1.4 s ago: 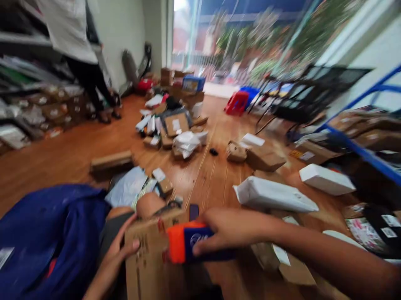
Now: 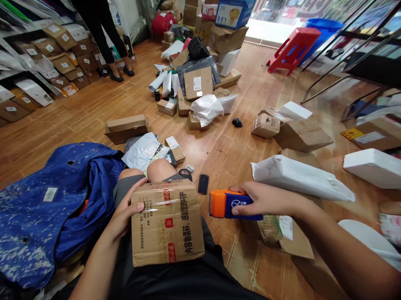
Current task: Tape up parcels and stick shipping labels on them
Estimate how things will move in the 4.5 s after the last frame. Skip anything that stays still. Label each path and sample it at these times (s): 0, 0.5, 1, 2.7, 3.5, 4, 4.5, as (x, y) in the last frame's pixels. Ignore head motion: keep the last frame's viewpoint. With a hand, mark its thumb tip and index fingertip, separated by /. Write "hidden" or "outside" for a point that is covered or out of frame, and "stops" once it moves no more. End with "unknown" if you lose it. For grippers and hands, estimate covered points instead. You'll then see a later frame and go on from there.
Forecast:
cardboard box with red printing: (167, 223) (164, 223) (165, 228) (114, 258) (105, 249) (121, 224) (143, 192)
orange and blue tape dispenser with tape roll: (234, 205) (215, 204) (194, 212) (160, 222) (125, 240) (189, 205) (240, 189)
left hand: (144, 202)/(144, 181) (140, 200)/(142, 179) (130, 192)/(136, 182) (73, 249)/(94, 200) (73, 254)/(60, 220) (83, 231)/(87, 204) (115, 186)/(118, 163)
right hand: (230, 214)/(232, 207) (215, 212)/(218, 207) (177, 222)/(202, 215) (150, 234)/(169, 223) (99, 261)/(139, 240) (181, 217)/(187, 211) (233, 190)/(224, 182)

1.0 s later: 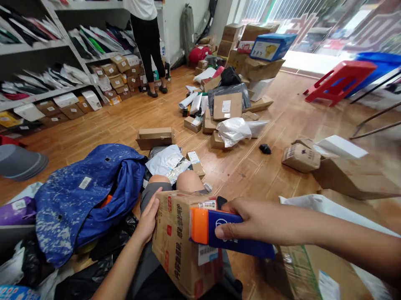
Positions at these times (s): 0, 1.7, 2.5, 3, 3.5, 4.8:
cardboard box with red printing: (185, 242) (144, 253) (134, 242) (145, 224) (170, 199) hidden
orange and blue tape dispenser with tape roll: (227, 231) (190, 231) (163, 238) (219, 223) (278, 221) (231, 205)
left hand: (159, 196)/(162, 187) (116, 232)/(132, 195) (112, 238)/(103, 204) (118, 220)/(121, 197) (150, 187)/(152, 167) unknown
right hand: (213, 235)/(233, 237) (183, 240)/(195, 236) (148, 248)/(171, 243) (212, 233)/(214, 230) (272, 220)/(257, 209) (239, 214)/(226, 212)

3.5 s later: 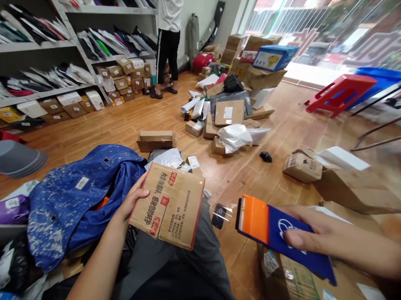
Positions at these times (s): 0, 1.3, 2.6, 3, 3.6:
cardboard box with red printing: (168, 205) hidden hidden hidden (181, 181)
orange and blue tape dispenser with tape roll: (281, 235) (231, 214) hidden hidden (240, 221)
right hand: (275, 234)/(258, 220) (239, 224)/(226, 221) unknown

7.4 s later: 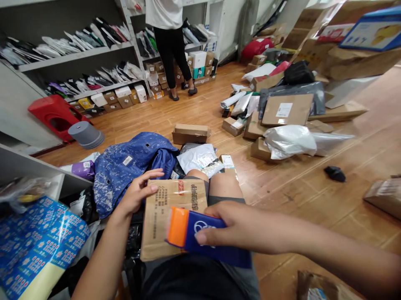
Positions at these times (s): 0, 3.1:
orange and blue tape dispenser with tape roll: (204, 236) (290, 235)
right hand: (197, 241)/(210, 244) (293, 247)/(286, 240)

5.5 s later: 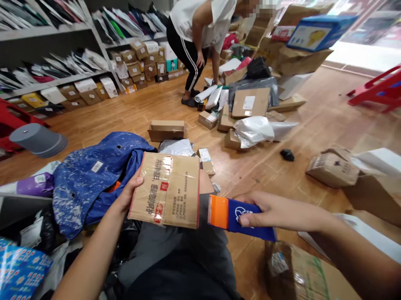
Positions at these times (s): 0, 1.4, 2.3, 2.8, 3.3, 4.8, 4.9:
cardboard box with red printing: (167, 189) (158, 193) (159, 194) (152, 193) hidden (179, 228) (180, 228)
orange and blue tape dispenser with tape roll: (239, 217) (212, 203) (214, 208) (228, 181) (224, 156) hidden (225, 274)
left hand: (147, 178)/(156, 167) (138, 183)/(145, 177) (140, 184)/(145, 174) (129, 188)/(135, 178) unknown
right hand: (238, 224)/(237, 223) (209, 211)/(224, 205) (212, 215)/(226, 210) (230, 181)/(218, 182) (223, 157)/(218, 163) unknown

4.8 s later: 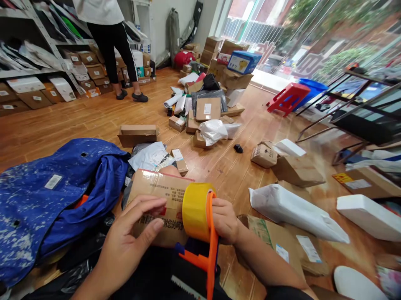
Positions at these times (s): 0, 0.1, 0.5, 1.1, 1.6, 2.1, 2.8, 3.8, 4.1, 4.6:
cardboard box with red printing: (160, 207) (160, 206) (157, 197) stops
orange and blue tape dispenser with tape roll: hidden (200, 238) (197, 238) (195, 237) (193, 237) (192, 236) stops
left hand: (160, 219)/(165, 202) (165, 215)/(170, 198) (185, 230)/(187, 199) (186, 224)/(183, 209) (184, 226)/(181, 205) (182, 219)/(178, 203) (178, 212)/(174, 211) (170, 217)/(174, 221) (175, 216)/(171, 217) (181, 215)/(187, 208)

